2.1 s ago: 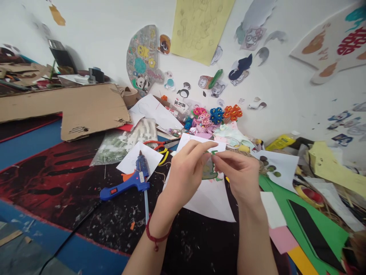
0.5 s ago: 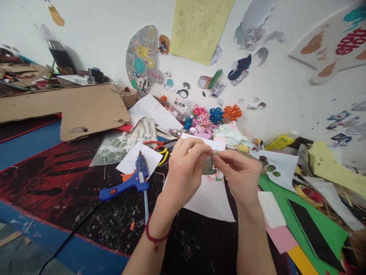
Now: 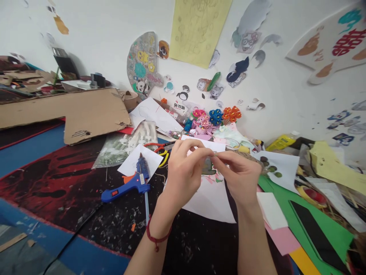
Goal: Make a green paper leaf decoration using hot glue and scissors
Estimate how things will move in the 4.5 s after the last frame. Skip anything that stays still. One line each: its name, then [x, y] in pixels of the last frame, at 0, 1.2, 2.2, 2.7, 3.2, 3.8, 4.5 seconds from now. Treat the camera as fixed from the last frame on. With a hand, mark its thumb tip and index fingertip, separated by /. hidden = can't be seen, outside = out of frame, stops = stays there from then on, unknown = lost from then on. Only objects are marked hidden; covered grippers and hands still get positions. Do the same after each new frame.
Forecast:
blue hot glue gun: [141, 179] [140, 180] [95, 229] [98, 230] [96, 231] [92, 233] [91, 232]
green paper decoration: [208, 164] [157, 161] [142, 183] [138, 188] stops
left hand: [205, 153]/[215, 155] [126, 191]/[127, 176] [56, 255]/[92, 221] [60, 257]/[92, 222] [62, 256]/[91, 225] [53, 255]/[90, 227] [62, 250]/[90, 229]
right hand: [212, 158]/[210, 158] [160, 153]/[157, 152] [148, 176]/[145, 180] [145, 180]/[141, 186] stops

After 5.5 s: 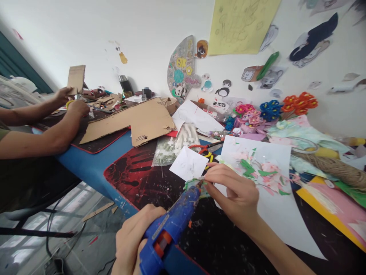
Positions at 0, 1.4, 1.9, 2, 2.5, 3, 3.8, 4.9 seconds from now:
blue hot glue gun: [173, 224] [169, 223] [173, 223] [177, 223] [173, 192] [193, 180] [208, 178] [208, 178]
green paper decoration: [201, 188] [202, 189] [201, 190] [201, 190] [218, 170] [230, 171] [234, 190] [233, 195]
left hand: [152, 234]/[164, 219] [156, 231]/[166, 218] [150, 234]/[167, 216] [153, 233]/[169, 217] [161, 205]/[168, 191] [185, 184]/[184, 170] [230, 171]/[231, 164] [231, 163]/[233, 159]
right hand: [206, 181]/[203, 186] [207, 181]/[204, 186] [205, 183]/[204, 187] [205, 183]/[205, 189] [227, 161]/[228, 164] [238, 161]/[238, 163] [237, 176]/[236, 181] [235, 181]/[233, 186]

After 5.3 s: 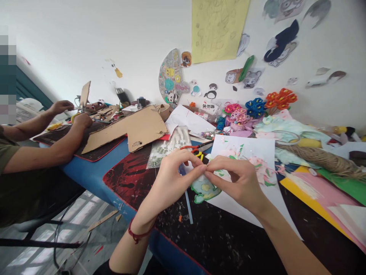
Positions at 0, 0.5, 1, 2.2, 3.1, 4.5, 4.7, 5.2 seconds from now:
green paper decoration: [205, 186] [204, 185] [204, 187] [209, 174] [218, 171] [214, 170] stops
left hand: [205, 164]/[203, 170] [196, 155]/[200, 166] [204, 164]/[202, 171] [206, 164]/[204, 162] [196, 163]/[208, 159] [197, 167]/[202, 166] [191, 164]/[201, 161] [191, 170]/[201, 166]
right hand: [207, 173]/[204, 176] [205, 174]/[205, 178] [206, 174]/[204, 178] [209, 170]/[212, 176] [214, 169]/[211, 172] stops

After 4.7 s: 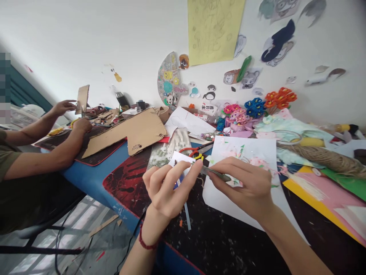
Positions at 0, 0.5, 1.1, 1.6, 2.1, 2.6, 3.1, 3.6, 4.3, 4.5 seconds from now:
blue hot glue gun: [180, 183] [180, 183] [180, 183] [158, 179] [138, 208] [156, 206] stops
green paper decoration: [213, 173] [213, 173] [202, 171] [189, 157] [200, 177] [198, 181] stops
left hand: [189, 167]/[199, 164] [190, 174]/[200, 170] [166, 198]/[163, 184] [160, 191]/[163, 177] [142, 220]/[159, 212] [156, 219]/[166, 213] [155, 221]/[164, 210] [156, 223]/[163, 211] [157, 220]/[163, 211] [157, 219]/[163, 210]
right hand: [213, 170]/[211, 175] [212, 171]/[211, 175] [203, 170]/[204, 172] [188, 153]/[195, 160] [202, 176]/[200, 180] [200, 182]/[198, 185] stops

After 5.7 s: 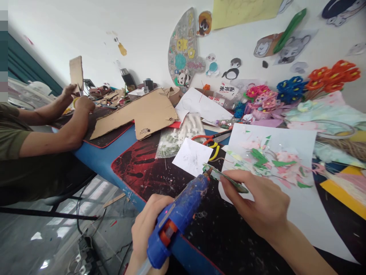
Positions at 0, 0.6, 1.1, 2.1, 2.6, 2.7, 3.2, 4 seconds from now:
left hand: [171, 216]/[177, 205] [175, 216]/[179, 209] [175, 217]/[180, 209] [174, 215]/[180, 209] [174, 218]/[179, 209] [175, 218]/[181, 209] [175, 215]/[181, 208] [166, 223]/[176, 207]

